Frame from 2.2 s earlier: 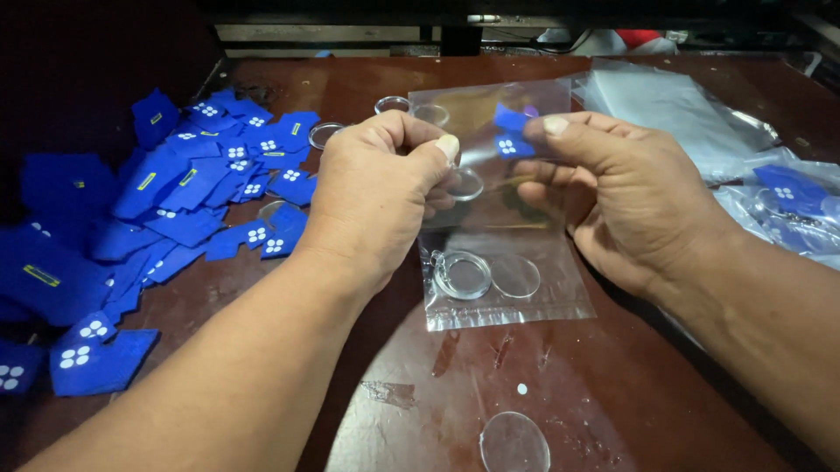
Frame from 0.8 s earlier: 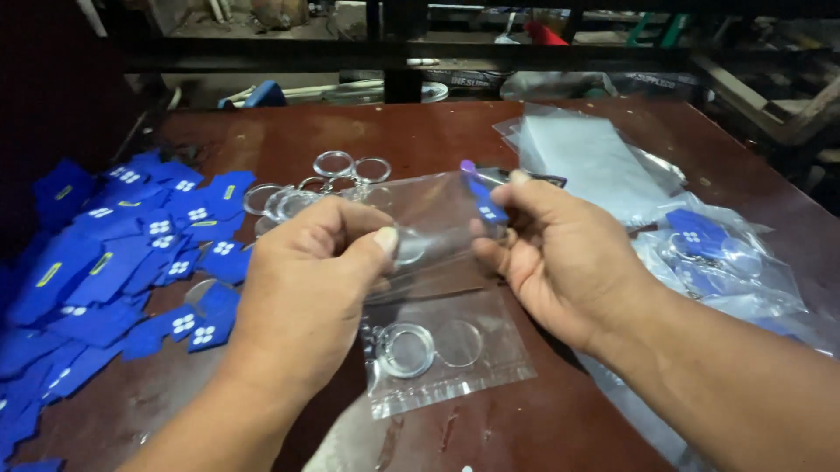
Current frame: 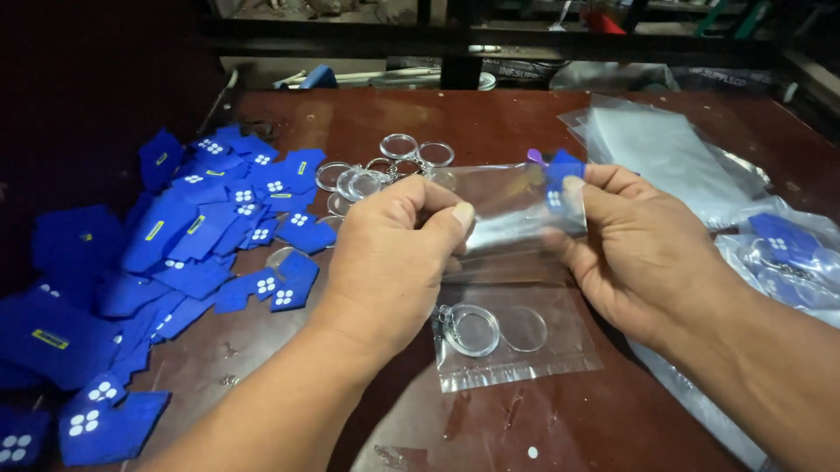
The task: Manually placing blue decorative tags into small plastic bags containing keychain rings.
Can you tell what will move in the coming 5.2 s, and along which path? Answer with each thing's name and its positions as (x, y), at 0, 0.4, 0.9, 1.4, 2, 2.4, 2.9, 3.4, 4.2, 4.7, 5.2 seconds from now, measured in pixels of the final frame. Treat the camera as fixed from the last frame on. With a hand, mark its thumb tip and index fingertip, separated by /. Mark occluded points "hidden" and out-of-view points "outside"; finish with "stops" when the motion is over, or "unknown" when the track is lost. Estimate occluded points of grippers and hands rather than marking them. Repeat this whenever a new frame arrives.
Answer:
blue tag with four white dots: (562, 181) (590, 132) (530, 174) (557, 150) (547, 140) (579, 111) (542, 132) (528, 161) (510, 248) (496, 247) (501, 245)
left hand: (465, 215)/(467, 230) (463, 213)/(469, 228) (467, 221)/(476, 222) (468, 201)/(462, 219) (464, 199)/(468, 212) (456, 183)/(461, 210) (463, 194)/(468, 209) (465, 195)/(469, 213) (459, 196)/(463, 211) (454, 188)/(451, 216) (451, 192)/(449, 216)
right hand: (550, 182)/(569, 175) (599, 131)/(602, 136) (523, 180)/(544, 185) (559, 149)/(565, 160) (540, 150)/(556, 150) (568, 114)/(587, 122) (539, 135)/(561, 136) (527, 170)/(541, 172) (553, 185)/(553, 165) (493, 251)/(473, 231) (505, 255)/(506, 219)

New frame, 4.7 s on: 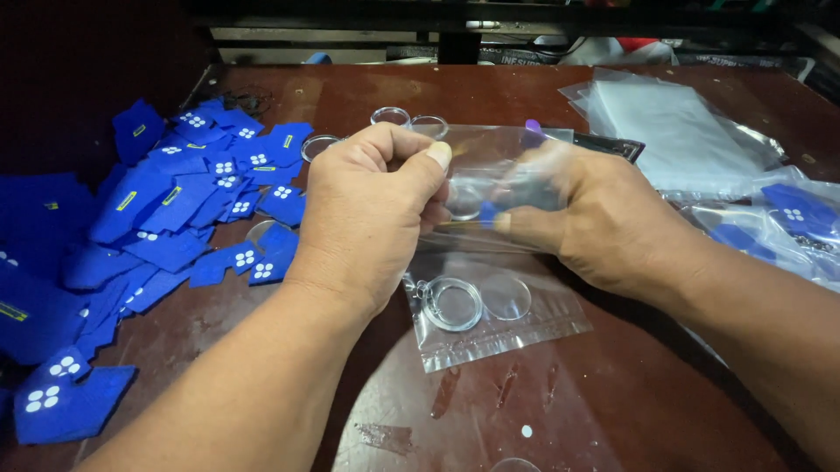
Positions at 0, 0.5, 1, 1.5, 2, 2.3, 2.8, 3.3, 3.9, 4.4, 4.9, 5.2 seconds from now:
blue tag with four white dots: (491, 214) (496, 213) (520, 158) (547, 96) (520, 97) (522, 98) (508, 103) (513, 96) (499, 124) (516, 93) (502, 133) (509, 138)
left hand: (445, 150)/(442, 179) (442, 154)/(439, 179) (441, 158)/(441, 178) (445, 156)/(447, 177) (451, 167)/(453, 177) (454, 165)/(453, 179) (456, 167)/(454, 179) (459, 168)/(455, 176) (456, 165)/(452, 177) stops
right hand: (488, 220)/(467, 201) (501, 225)/(502, 189) (518, 182)/(526, 202) (541, 102)/(557, 95) (523, 104)/(535, 95) (520, 106)/(530, 99) (511, 104)/(516, 98) (517, 99)/(520, 89) (499, 138)/(500, 121) (518, 100)/(526, 92) (498, 149)/(502, 139) (513, 118)/(512, 107)

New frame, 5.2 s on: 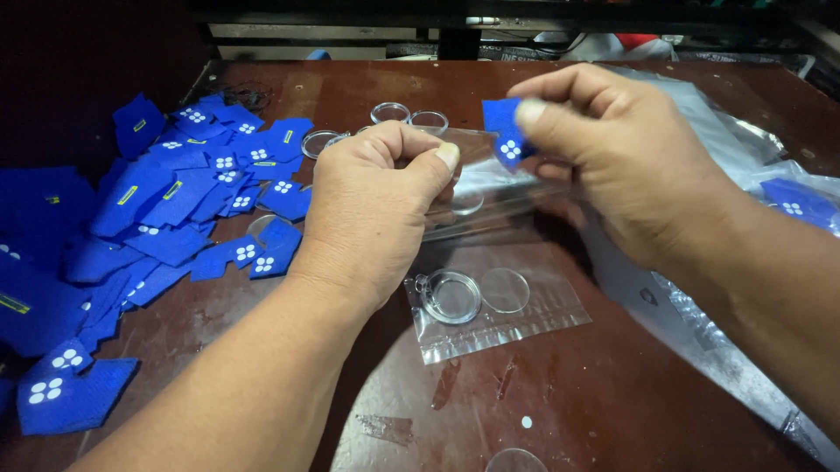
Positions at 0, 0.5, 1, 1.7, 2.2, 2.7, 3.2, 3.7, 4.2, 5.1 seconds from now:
blue tag with four white dots: (508, 131) (508, 141) (474, 162) (478, 176) (508, 180) (506, 177) (503, 174) (516, 161) (560, 32) (505, 134)
left hand: (451, 156)/(453, 175) (449, 151)/(451, 172) (448, 146)/(449, 162) (419, 127)/(416, 140) (433, 133)/(427, 152) (433, 133)/(430, 150) (433, 134)/(430, 152) (432, 136)/(432, 151) (445, 150)/(440, 165) (447, 153)/(446, 170)
right hand: (512, 111)/(511, 101) (544, 102)/(522, 122) (538, 102)/(523, 107) (480, 197)/(456, 159) (487, 194)/(474, 173) (491, 194)/(474, 182) (520, 167)/(508, 164) (529, 169)/(525, 163) (562, 39)/(571, 44) (505, 148)/(511, 145)

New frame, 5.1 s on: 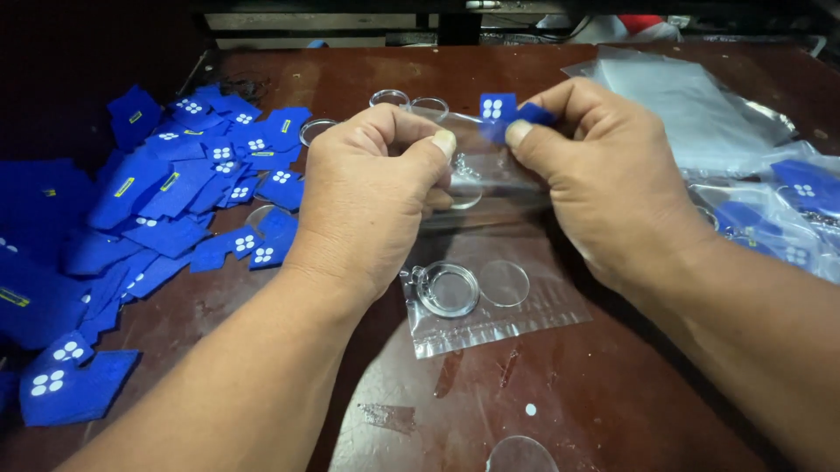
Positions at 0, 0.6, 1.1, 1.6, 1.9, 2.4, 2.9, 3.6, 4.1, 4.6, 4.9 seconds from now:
blue tag with four white dots: (507, 117) (509, 105) (514, 81) (502, 103) (499, 95) (494, 114) (505, 94) (504, 99) (496, 95) (494, 94) (500, 75)
right hand: (507, 132)/(513, 130) (511, 108)/(517, 112) (524, 80)/(529, 95) (504, 116)/(511, 117) (510, 94)/(517, 113) (504, 112)/(514, 129) (515, 91)/(521, 107) (513, 112)/(515, 113) (505, 111)/(507, 114) (505, 113)/(512, 117) (511, 96)/(507, 97)

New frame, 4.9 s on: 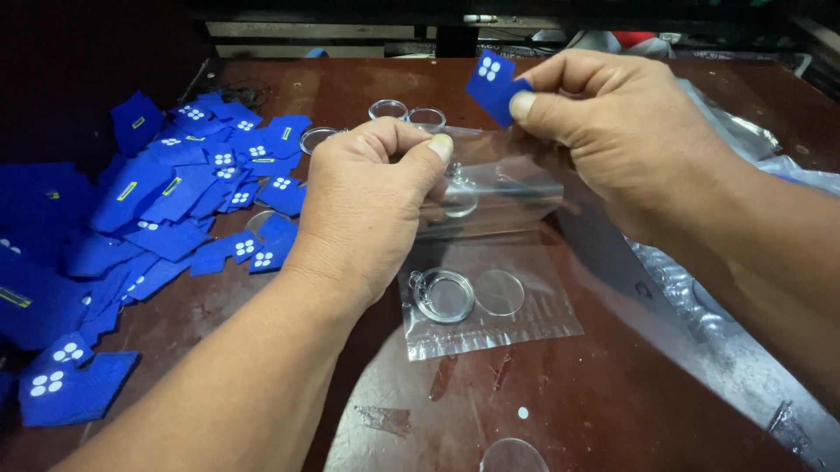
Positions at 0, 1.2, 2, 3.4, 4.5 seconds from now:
blue tag with four white dots: (496, 88) (502, 105) (508, 96) (501, 97) (511, 79)
left hand: (444, 141)/(442, 168) (444, 139)/(441, 169) (446, 137)/(439, 160) (456, 149)/(439, 175) (433, 137)/(429, 156)
right hand: (507, 108)/(503, 109) (515, 119)/(517, 124) (512, 118)/(515, 118) (513, 111)/(511, 114) (524, 92)/(525, 95)

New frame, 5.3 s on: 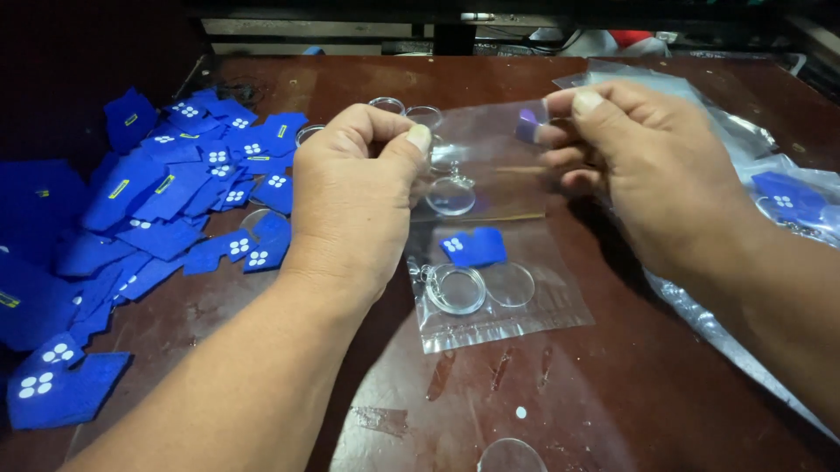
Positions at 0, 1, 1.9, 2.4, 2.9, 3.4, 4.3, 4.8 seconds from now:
clear plastic bag with keychain ring and disc: (493, 226) (472, 230) (489, 232) stops
blue tag with four white dots: (474, 246) (479, 253) (553, 185) (562, 181) (562, 163) (549, 7) (490, 97) (499, 158)
left hand: (423, 131)/(424, 143) (426, 139)/(425, 152) (428, 149)/(427, 164) (429, 151)/(428, 169) (428, 148)/(429, 161) (431, 150)/(432, 163) (434, 139)/(433, 161) (431, 142)/(430, 160)
right hand: (580, 96)/(546, 111) (487, 254)/(482, 253) (547, 182)/(528, 169) (557, 189)/(544, 154) (567, 158)/(564, 162) (538, 12)/outside (503, 93)/(513, 94) (576, 95)/(537, 138)

